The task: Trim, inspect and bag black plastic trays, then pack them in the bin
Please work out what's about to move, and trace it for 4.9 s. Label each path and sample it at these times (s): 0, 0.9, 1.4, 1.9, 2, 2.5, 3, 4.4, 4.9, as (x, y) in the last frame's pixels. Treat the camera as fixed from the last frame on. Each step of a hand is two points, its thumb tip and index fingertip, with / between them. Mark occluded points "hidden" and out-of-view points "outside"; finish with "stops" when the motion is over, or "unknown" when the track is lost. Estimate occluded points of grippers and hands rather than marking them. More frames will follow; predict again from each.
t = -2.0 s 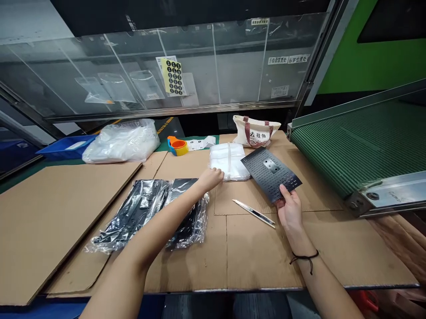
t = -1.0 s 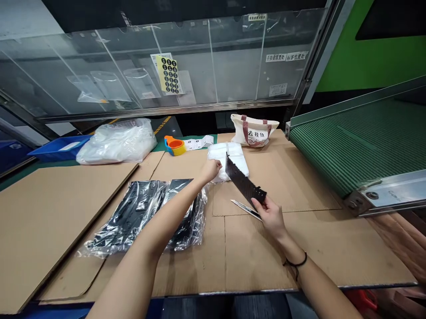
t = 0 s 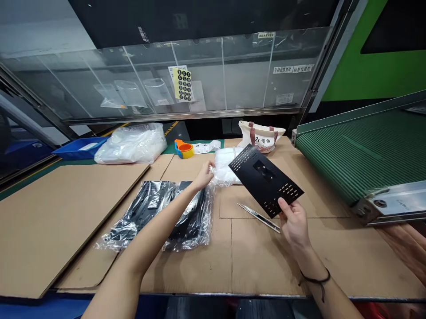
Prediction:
black plastic tray: (266, 181) (244, 221) (253, 216) (251, 229) (249, 227) (250, 205) (249, 200) (217, 206) (183, 209)
clear plastic bag: (221, 171) (223, 182) (221, 183) (222, 193) (227, 194) (242, 194) (246, 198) (217, 206) (185, 210)
left hand: (211, 174)/(214, 168) (228, 177)/(220, 184) (229, 185)/(229, 185) (235, 192)/(234, 182) (241, 197)/(240, 184) (251, 217)/(255, 202) (254, 243)/(270, 226) (212, 223)/(210, 205) (168, 220)/(166, 204)
right hand: (279, 199)/(277, 194) (268, 236)/(266, 233) (263, 235)/(267, 232) (254, 248)/(259, 243) (251, 248)/(254, 242) (251, 235)/(253, 229) (255, 234)/(252, 232) (251, 228)/(247, 222) (258, 233)/(257, 234)

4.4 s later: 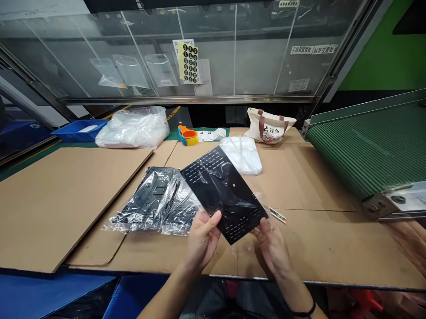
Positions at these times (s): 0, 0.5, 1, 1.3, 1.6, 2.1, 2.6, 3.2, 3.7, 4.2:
black plastic tray: (224, 194) (189, 196) (144, 194) (152, 196) (151, 197) (146, 196) stops
clear plastic bag: (224, 194) (190, 197) (144, 196) (152, 199) (151, 199) (146, 197) stops
black plastic tray: hidden hidden hidden hidden hidden outside outside outside (349, 140) (243, 169)
left hand: (223, 210)/(219, 192) (178, 205)/(175, 189) (134, 187)/(133, 182) (137, 189)/(134, 181) (137, 182)/(128, 171) (253, 243)/(262, 230) (253, 245)/(258, 228) unknown
right hand: (262, 217)/(256, 211) (268, 223)/(266, 223) (248, 236)/(247, 233) (245, 237)/(242, 235) (243, 236)/(239, 236) (324, 201)/(320, 186) outside outside (317, 184)/(310, 179) (262, 190)/(271, 192)

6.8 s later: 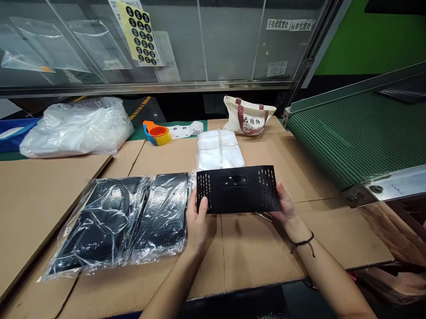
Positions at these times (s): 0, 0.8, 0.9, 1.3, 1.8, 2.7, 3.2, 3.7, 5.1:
black plastic tray: (238, 190) (243, 189) (243, 189) (245, 191) (247, 190) (241, 191) (230, 194) (266, 157) (241, 174)
right hand: (276, 181)/(258, 181) (263, 187)/(274, 168) (261, 187)/(275, 167) (268, 191)/(286, 169) (265, 191)/(284, 169) (259, 190)/(273, 170) (260, 192)/(252, 191) (271, 175)/(268, 174) (249, 192)/(250, 197)

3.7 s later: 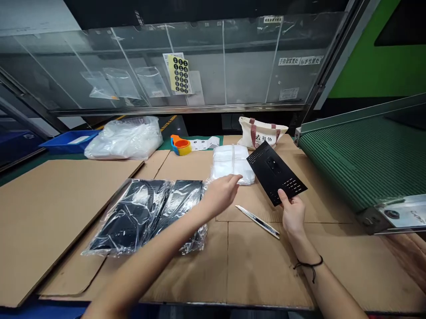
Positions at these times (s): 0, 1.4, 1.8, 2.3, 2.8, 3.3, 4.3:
black plastic tray: (275, 173) (248, 185) (263, 181) (246, 187) (256, 215) (251, 216) (265, 199)
clear plastic bag: hidden (222, 166) (224, 166) (216, 165) (222, 179) (222, 191) (264, 195)
left hand: (234, 187)/(241, 179) (223, 155)/(221, 159) (217, 165)/(217, 164) (225, 163)/(221, 169) (228, 176)/(224, 184) (232, 194)/(232, 183) (252, 264)/(250, 229)
right hand: (279, 190)/(278, 189) (257, 203)/(257, 210) (269, 193)/(266, 193) (273, 197)/(267, 194) (269, 236)/(268, 230) (252, 247)/(255, 240) (250, 239)/(246, 236)

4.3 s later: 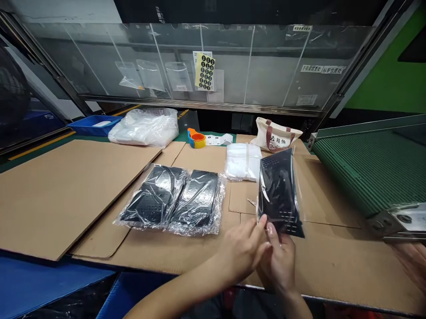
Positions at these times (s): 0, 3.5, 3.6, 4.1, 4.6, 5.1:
black plastic tray: (279, 193) (197, 199) stops
clear plastic bag: (278, 190) (196, 200) stops
black plastic tray: hidden (422, 102) (376, 116) (237, 247) (223, 254) (222, 254)
silver utility knife: (253, 204) (253, 204) (253, 204) (262, 209) (261, 209) (236, 213)
right hand: (265, 225)/(261, 223) outside (390, 131)/(408, 136) (270, 219)/(268, 215) (268, 216)/(260, 211) (259, 219)/(241, 210)

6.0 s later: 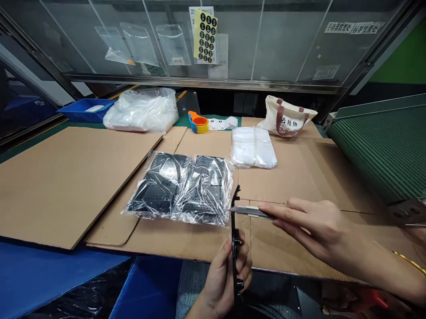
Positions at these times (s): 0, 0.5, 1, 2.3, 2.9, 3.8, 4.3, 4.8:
black plastic tray: (235, 244) (237, 245) (236, 245) (236, 245) (237, 246) (247, 224) (267, 225) (268, 219)
silver utility knife: (254, 212) (255, 205) (257, 202) (257, 209) (259, 208) (279, 194) (279, 194) hidden
left hand: (233, 237)/(242, 241) (234, 238)/(244, 242) (233, 237)/(244, 242) (234, 237)/(243, 243) (234, 238)/(244, 244) (242, 235)/(236, 214) (215, 222)/(225, 212) (217, 217)/(229, 212)
right hand: (281, 220)/(258, 206) (282, 216)/(260, 201) (280, 212)/(262, 197) (282, 219)/(261, 204) (283, 219)/(261, 204) (302, 210)/(284, 207) (304, 207)/(289, 211) (310, 207)/(299, 204)

